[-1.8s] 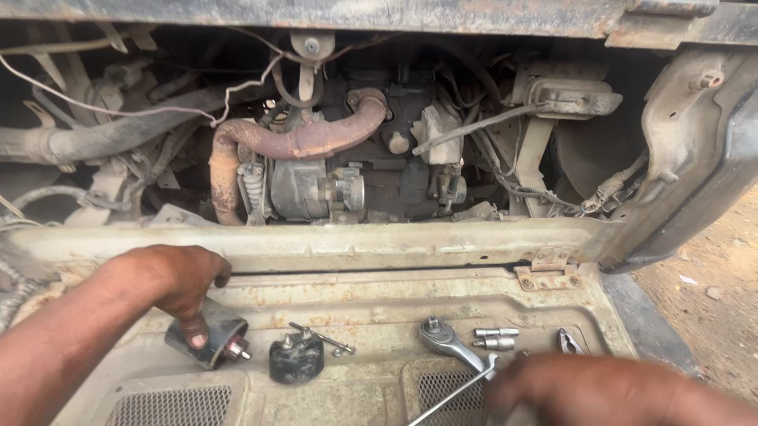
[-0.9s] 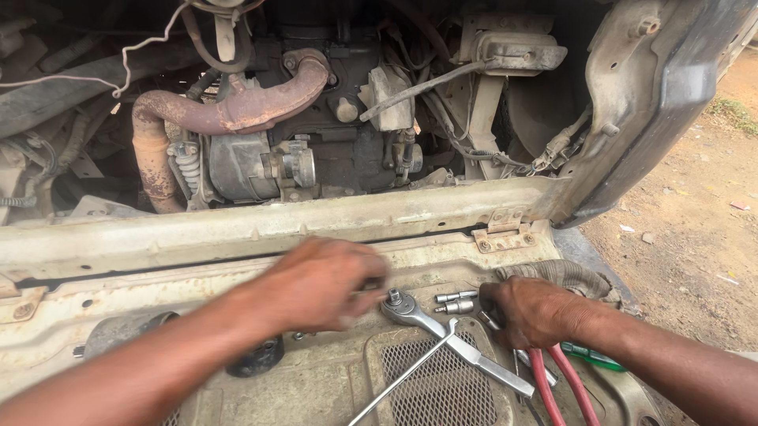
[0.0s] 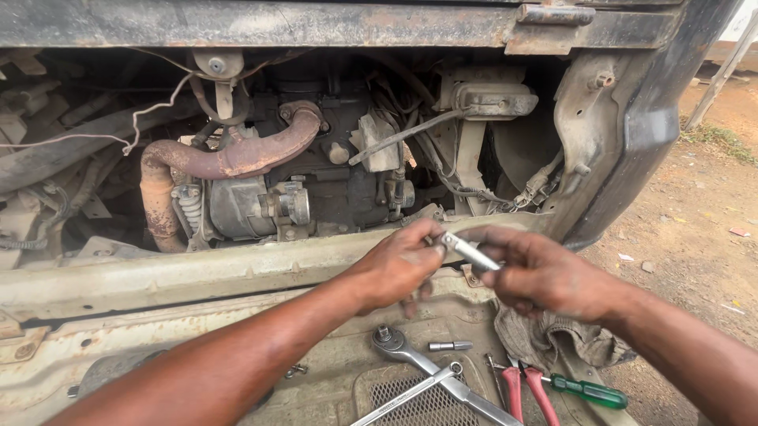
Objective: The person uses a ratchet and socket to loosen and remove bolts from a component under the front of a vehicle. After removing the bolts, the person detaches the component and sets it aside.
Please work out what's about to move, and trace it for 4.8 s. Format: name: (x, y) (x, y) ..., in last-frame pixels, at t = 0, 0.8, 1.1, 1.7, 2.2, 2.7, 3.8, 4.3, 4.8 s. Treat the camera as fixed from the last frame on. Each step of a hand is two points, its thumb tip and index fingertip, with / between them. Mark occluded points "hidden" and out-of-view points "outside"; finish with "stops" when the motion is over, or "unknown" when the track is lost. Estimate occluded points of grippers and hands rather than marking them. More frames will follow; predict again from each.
steel extension bar: (477, 257) (437, 272) (381, 202) (353, 187) (349, 191) (340, 189) (371, 189) stops
short chrome socket: (449, 240) (367, 207) (343, 197) (323, 189) (319, 194) (316, 192) hidden hidden hidden
chrome ratchet handle: (443, 379) (443, 379) (443, 379) (443, 379) (443, 379) (443, 379) (411, 294) (470, 304) (466, 283)
thin combination wrench: (409, 395) (409, 395) (409, 395) (409, 395) (409, 395) (409, 395) (409, 395) (498, 344) (469, 298)
left hand: (438, 255)/(443, 254) (412, 234)/(405, 247) (311, 181)/(306, 191) (278, 213)/(279, 206) (273, 212)/(274, 208) (298, 220)/(308, 202) (349, 209)/(361, 188) (347, 204)/(361, 190) (350, 203)/(363, 189)
right hand: (486, 280)/(459, 245) (421, 287)/(420, 266) (388, 217)/(385, 204) (372, 187)/(363, 182) (369, 184)/(361, 183) (364, 185)/(361, 196) (402, 323)/(401, 273) (489, 322)/(477, 297) (483, 296)/(488, 293)

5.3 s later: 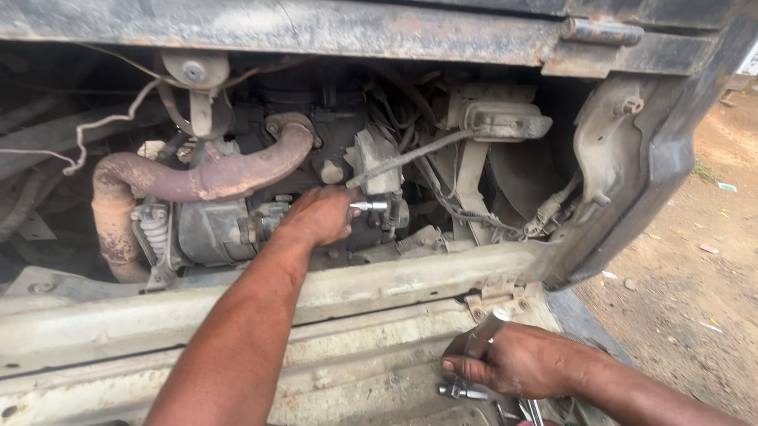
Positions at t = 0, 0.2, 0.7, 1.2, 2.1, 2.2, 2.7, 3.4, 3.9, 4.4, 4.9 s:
steel extension bar: (364, 206) (364, 203) (366, 207) (360, 214) (342, 206) stops
chrome ratchet handle: (476, 349) (534, 215) (429, 175) (420, 206) (423, 201) (421, 204) (426, 218) (424, 242) stops
left hand: (347, 225)/(354, 206) (349, 221)/(353, 202) (342, 223)/(354, 208) (341, 228)/(349, 216) (362, 188)/(370, 187) (357, 187)/(367, 186) (344, 197)/(363, 196) (337, 188)/(356, 189) (336, 189)/(352, 191) (375, 188)/(387, 191) (372, 240)/(377, 211)
right hand: (445, 362)/(448, 367) (478, 214)/(469, 247) (403, 174)/(404, 186) (396, 188)/(412, 184) (407, 202)/(403, 213) (394, 206)/(392, 211) (396, 208)/(414, 228) (416, 236)/(406, 202) (436, 250)/(403, 235) (394, 264)/(386, 224) (389, 262)/(385, 217)

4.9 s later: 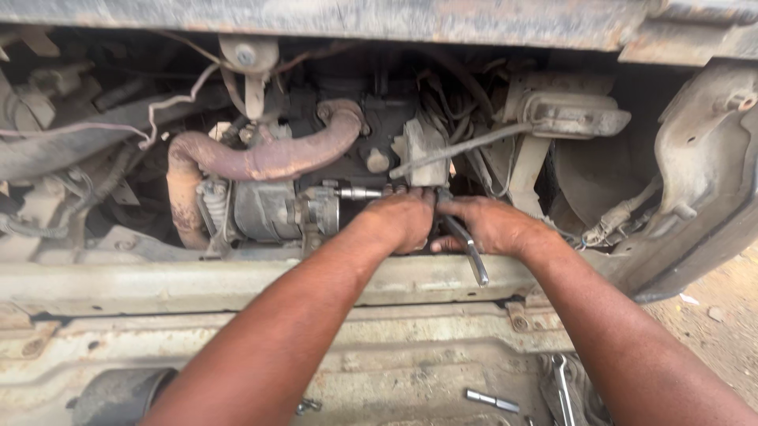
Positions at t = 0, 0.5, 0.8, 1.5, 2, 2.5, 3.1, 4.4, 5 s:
steel extension bar: (381, 193) (391, 197) (393, 195) (409, 198) (408, 198) (405, 196) (414, 192) (416, 201) (405, 197)
chrome ratchet handle: (463, 237) (465, 238) (466, 239) (493, 168) (484, 160) (478, 197) (493, 180) (491, 174) (481, 182)
left hand: (414, 230)/(422, 201) (411, 209)/(425, 193) (409, 213)/(430, 195) (429, 210)/(427, 198) (431, 214)/(423, 203) (427, 213)/(422, 205) (411, 207)/(415, 206) (423, 213)/(421, 208) (410, 205)/(416, 203)
right hand: (429, 254)/(429, 208) (432, 249)/(433, 223) (439, 255)/(442, 231) (454, 173)/(457, 194) (446, 167)/(452, 179) (444, 187)/(451, 197) (464, 177)/(470, 192) (457, 171)/(467, 191) (452, 168)/(462, 192)

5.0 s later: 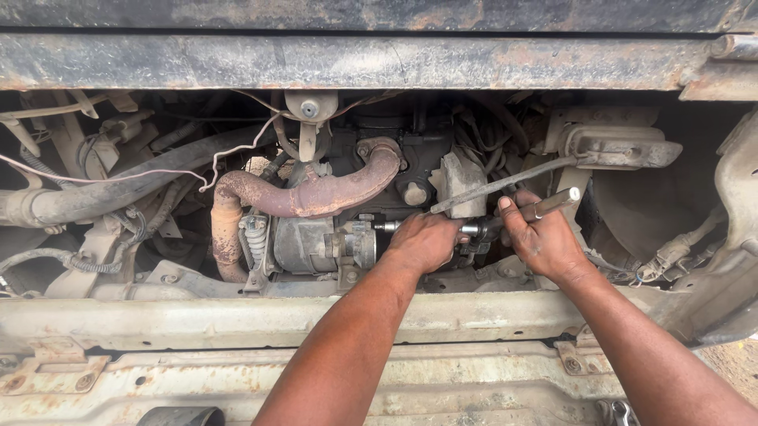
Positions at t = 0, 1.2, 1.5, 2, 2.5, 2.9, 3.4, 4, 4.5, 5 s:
chrome ratchet handle: (529, 213) (519, 193) (516, 243) (513, 264) (516, 270) (523, 251) (516, 260) (523, 253) (529, 269) (579, 265)
left hand: (453, 236)/(458, 233) (444, 237)/(449, 234) (440, 230)/(442, 234) (443, 232)/(443, 234) (451, 239)/(444, 237) (442, 238)/(442, 239) (444, 241)/(441, 240) (442, 241)/(443, 239) (445, 238)/(447, 234) (435, 239)/(434, 238)
right hand: (499, 200)/(508, 222) (493, 179)/(504, 214) (477, 230)/(484, 220) (496, 350)/(477, 258) (506, 297)/(514, 284) (524, 265)/(517, 264) (522, 268)/(513, 271) (533, 268)/(520, 272) (531, 274)/(525, 266) (582, 281)/(577, 272)

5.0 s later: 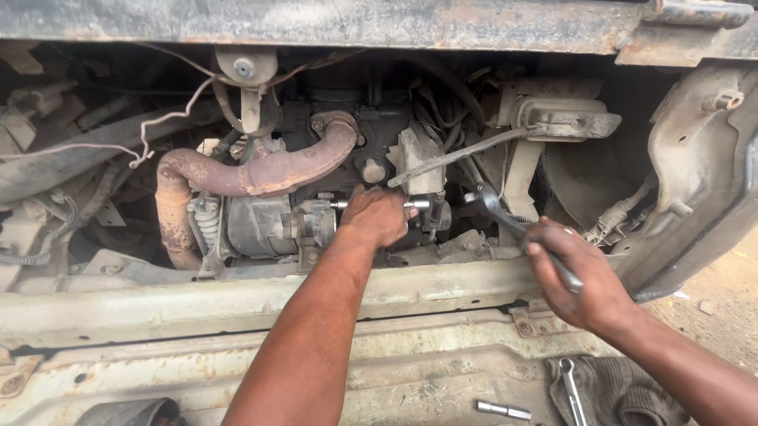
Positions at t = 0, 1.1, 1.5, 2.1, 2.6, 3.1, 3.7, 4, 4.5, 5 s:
chrome ratchet handle: (528, 238) (419, 417) stops
left hand: (394, 220)/(394, 220) (389, 218)/(386, 208) (390, 229)/(387, 215) (380, 225)/(375, 212) (373, 228)/(372, 213) (367, 219)/(367, 199) (377, 226)/(364, 213) (368, 221)/(364, 203) (372, 226)/(360, 207) (384, 226)/(359, 212)
right hand: (530, 252)/(526, 245) (445, 194)/(440, 222) (424, 205)/(418, 209) (432, 204)/(424, 209) (434, 205)/(421, 218) (430, 203)/(420, 216) (426, 204)/(417, 207) (432, 203)/(421, 214) (428, 202)/(415, 210) (420, 196)/(411, 209)

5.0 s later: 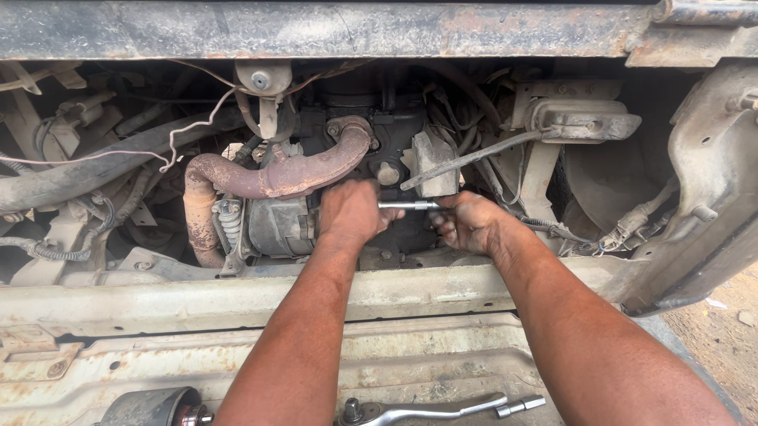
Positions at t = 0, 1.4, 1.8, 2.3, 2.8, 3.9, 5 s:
steel extension bar: (415, 205) (415, 211) (445, 222) (454, 232) stops
short chrome socket: hidden (373, 210) (407, 227) (413, 233) (414, 238) stops
left hand: (396, 224)/(372, 211) (339, 209)/(356, 194) (349, 225)/(360, 197) (349, 219)/(363, 193) (363, 213)/(360, 199) (351, 216)/(365, 200) (351, 213)/(366, 206)
right hand: (432, 195)/(423, 208) (427, 222)/(449, 221) (448, 224)/(464, 216) (458, 230)/(473, 225) (457, 231)/(471, 233) (459, 232)/(473, 236) (460, 229)/(473, 228)

